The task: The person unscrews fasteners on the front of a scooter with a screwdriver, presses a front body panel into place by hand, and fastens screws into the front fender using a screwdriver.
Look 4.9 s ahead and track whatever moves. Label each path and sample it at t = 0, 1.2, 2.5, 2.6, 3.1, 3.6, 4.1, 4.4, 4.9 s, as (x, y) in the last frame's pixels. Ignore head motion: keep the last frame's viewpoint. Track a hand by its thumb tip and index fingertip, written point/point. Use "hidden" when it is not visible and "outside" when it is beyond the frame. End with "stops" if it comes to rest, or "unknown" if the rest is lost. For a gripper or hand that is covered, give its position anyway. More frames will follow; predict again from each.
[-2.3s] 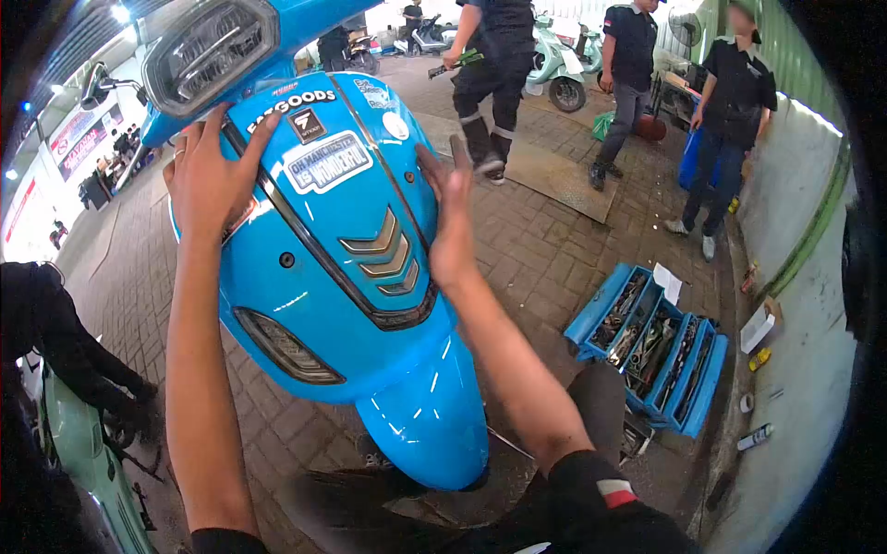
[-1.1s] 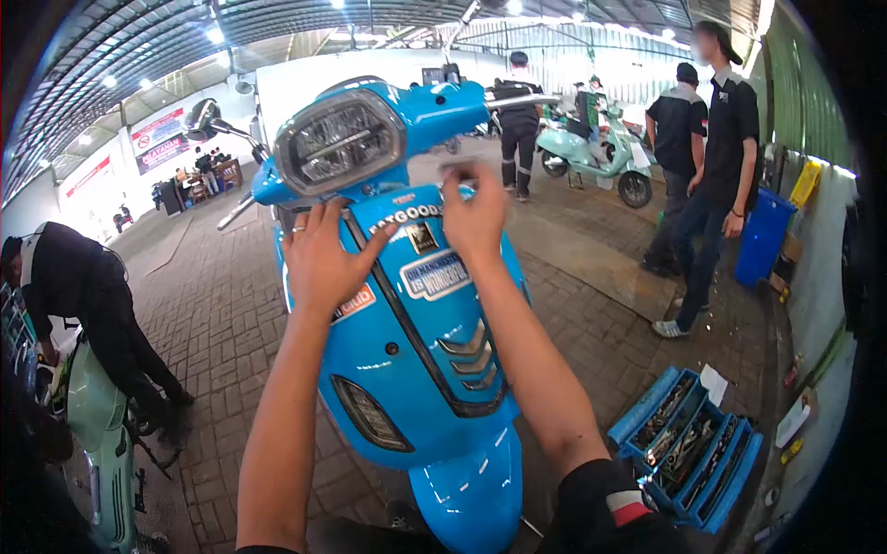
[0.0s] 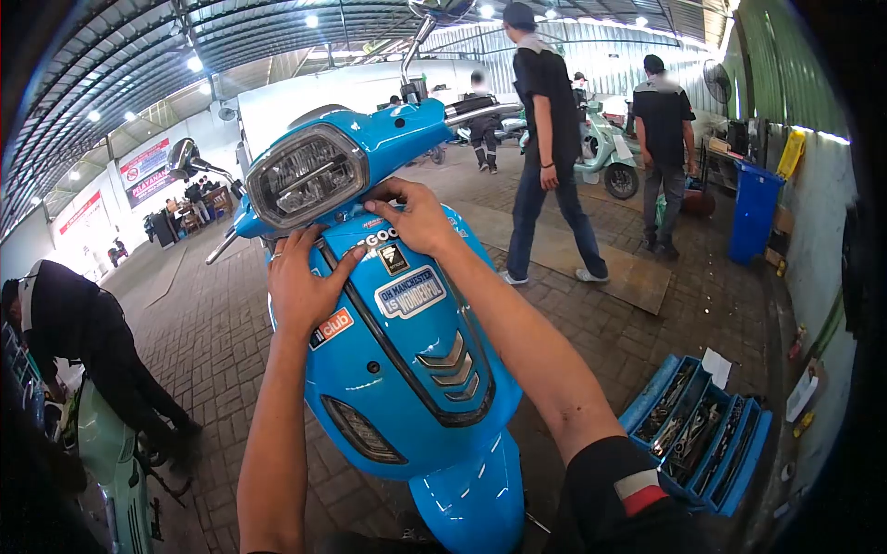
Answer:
blue scooter front panel with stickers and chrome vents: (420, 313) (400, 306) (405, 308) (407, 307) (408, 309) (406, 318) (410, 322) (415, 314) (411, 284)
left hand: (360, 255)/(317, 229) (350, 264)/(309, 232) (354, 266)/(311, 229) (355, 266)/(312, 229) (348, 257)/(317, 226) (345, 260)/(322, 225) (338, 257)/(319, 225) (339, 261)/(321, 227) (338, 268)/(317, 229)
right hand: (373, 207)/(373, 200) (353, 217)/(360, 208) (352, 231)/(366, 194) (351, 235)/(363, 197) (350, 237)/(354, 210) (350, 241)/(359, 212) (347, 243)/(360, 208) (354, 245)/(362, 207) (355, 248)/(364, 209)

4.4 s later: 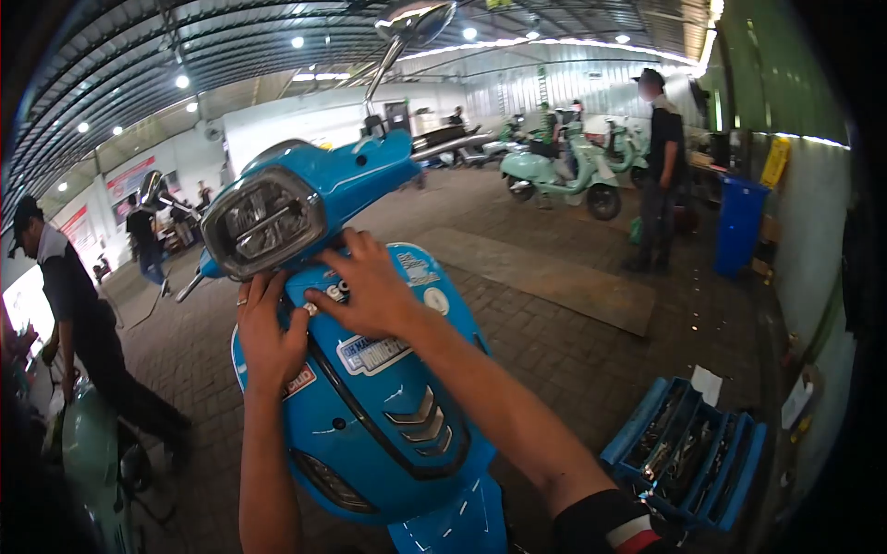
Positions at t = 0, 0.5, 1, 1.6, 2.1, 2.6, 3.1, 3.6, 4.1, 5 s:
blue scooter front panel with stickers and chrome vents: (381, 367) (372, 342) (356, 318) (361, 332) (389, 346) (369, 349) (374, 349) (376, 353) (379, 344) (375, 309)
left hand: (300, 313)/(281, 275) (298, 321)/(277, 277) (310, 301)/(285, 286) (288, 324)/(269, 318) (260, 297)/(251, 310) (265, 286)/(263, 310) (267, 270)/(270, 304) (263, 281)/(263, 306) (274, 303)/(261, 314) (322, 296)/(294, 286)
right hand: (315, 295)/(324, 253) (315, 300)/(326, 256) (324, 294)/(329, 262) (331, 284)/(335, 274) (339, 273)/(345, 281) (340, 263)/(338, 241) (339, 256)/(335, 255) (332, 256)/(332, 264) (348, 261)/(349, 239) (339, 260)/(339, 240)

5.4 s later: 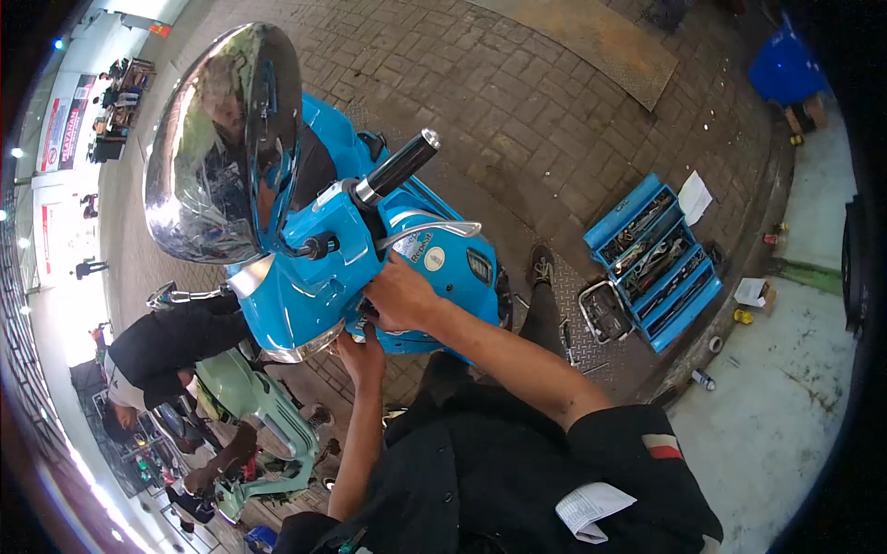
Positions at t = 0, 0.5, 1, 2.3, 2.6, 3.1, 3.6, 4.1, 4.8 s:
blue scooter front panel with stickers and chrome vents: (402, 332) (393, 337) (381, 352) (385, 334) (389, 334) (386, 335) (400, 312) (373, 327) (359, 348)
left hand: (371, 323)/(336, 309) (357, 326)/(337, 318) (340, 348)/(318, 341) (345, 356)/(328, 334) (347, 356)/(330, 332) (347, 353)/(332, 333) (350, 359)/(323, 347) (350, 335)/(316, 315) (346, 332)/(317, 299)
right hand: (373, 315)/(356, 285) (374, 317)/(355, 293) (381, 305)/(373, 282) (391, 314)/(382, 277) (392, 312)/(382, 274) (389, 312)/(379, 275) (396, 308)/(376, 277) (398, 308)/(389, 272) (360, 320)/(378, 281)

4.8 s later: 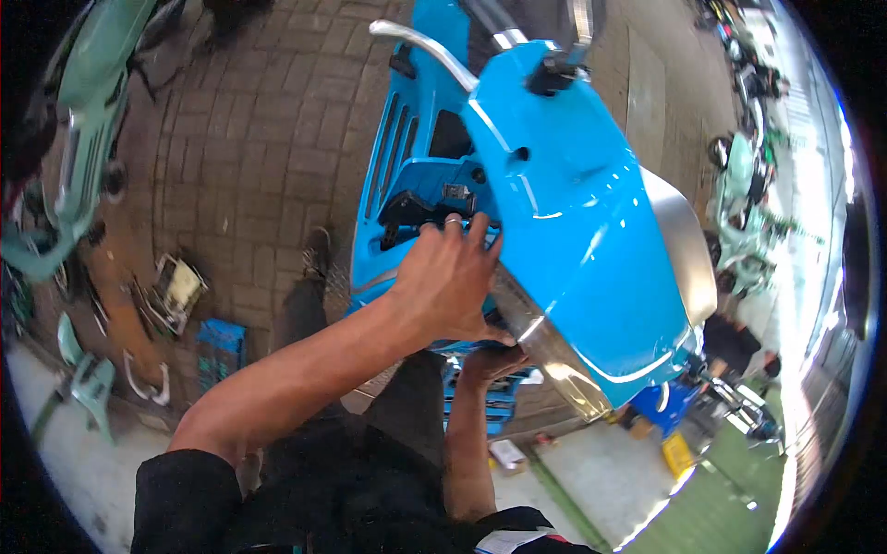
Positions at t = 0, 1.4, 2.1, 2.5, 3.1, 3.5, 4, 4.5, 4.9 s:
blue scooter front panel with stickers and chrome vents: (455, 345) (445, 328) (477, 329) (477, 323) (496, 343) (493, 336) (500, 341) (475, 324) (457, 312)
left hand: (490, 330)/(488, 237) (453, 295)/(478, 255) (493, 307)/(497, 273) (489, 299)/(511, 258) (524, 310)/(514, 270) (512, 296)/(509, 259) (521, 307)/(516, 267) (523, 306)/(516, 259) (514, 298)/(489, 243)
right hand: (521, 342)/(555, 321) (543, 348)/(559, 339) (550, 344)/(557, 350) (581, 320)/(578, 333) (606, 319)/(622, 318) (580, 304)/(617, 295) (582, 331)/(600, 330) (521, 342)/(527, 340) (490, 348)/(482, 341)

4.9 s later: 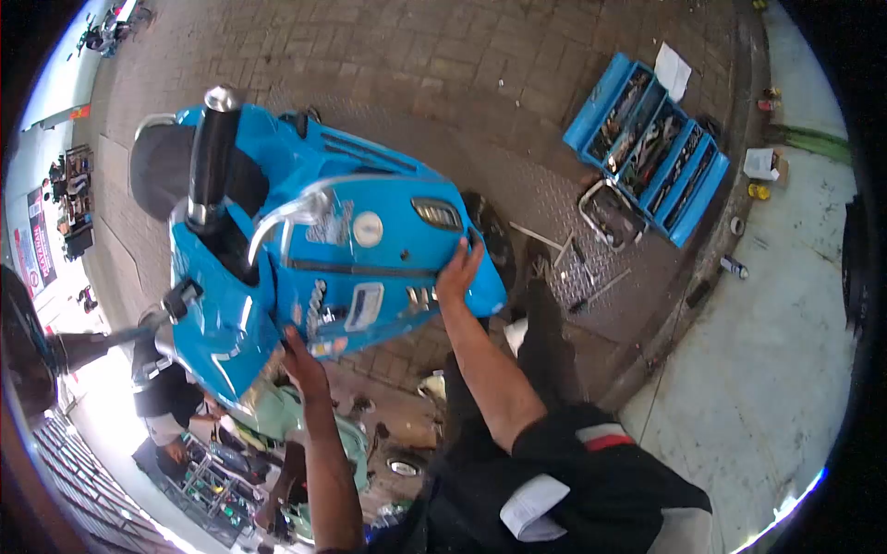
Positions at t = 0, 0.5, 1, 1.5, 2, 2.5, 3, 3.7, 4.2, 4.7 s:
blue scooter front panel with stickers and chrome vents: (371, 301) (366, 301) (368, 297) (371, 286) (368, 285) (370, 299) (373, 300) (419, 299) stops
left hand: (290, 327)/(276, 319) (346, 329)/(263, 328) (347, 325)/(260, 328) (350, 326)/(274, 327) (348, 323)/(264, 329) (333, 323)/(257, 327) (313, 327)/(262, 339) (310, 338)/(280, 349) (284, 327)/(247, 335) (321, 331)/(279, 339)
right hand: (464, 241)/(474, 231) (466, 260)/(472, 262) (438, 259)/(462, 256) (388, 265)/(424, 257) (471, 274)/(467, 272) (467, 267)/(464, 269) (580, 253)/(585, 251) (556, 219)/(561, 216) (583, 273)/(591, 268) (606, 228)/(613, 227)

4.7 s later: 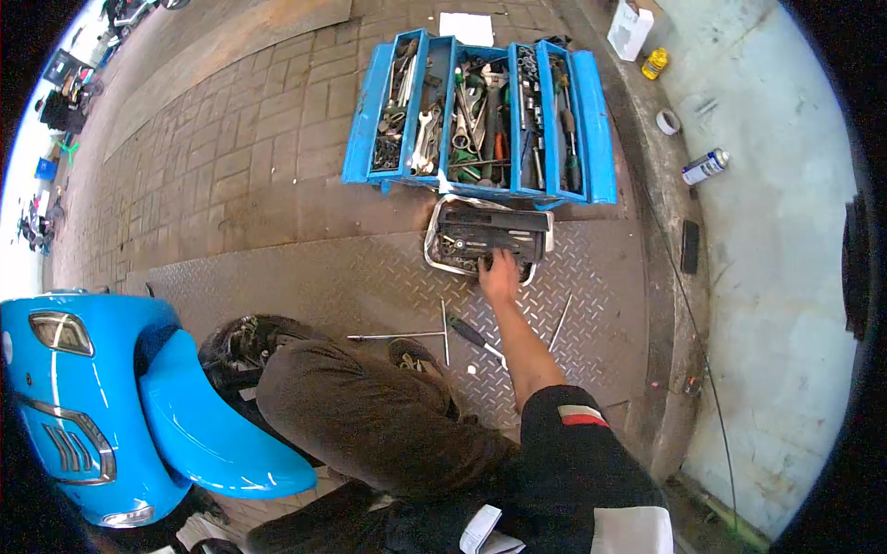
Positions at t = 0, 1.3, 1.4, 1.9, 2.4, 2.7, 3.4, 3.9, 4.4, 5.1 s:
right hand: (483, 260)/(495, 252) (452, 239)/(456, 233) (459, 233)/(460, 232) (452, 253)/(456, 249) (484, 240)/(481, 246) (503, 258)/(508, 257) (530, 253)/(530, 259) (520, 236)/(520, 247) (521, 258)/(527, 260) (501, 263)/(503, 265)

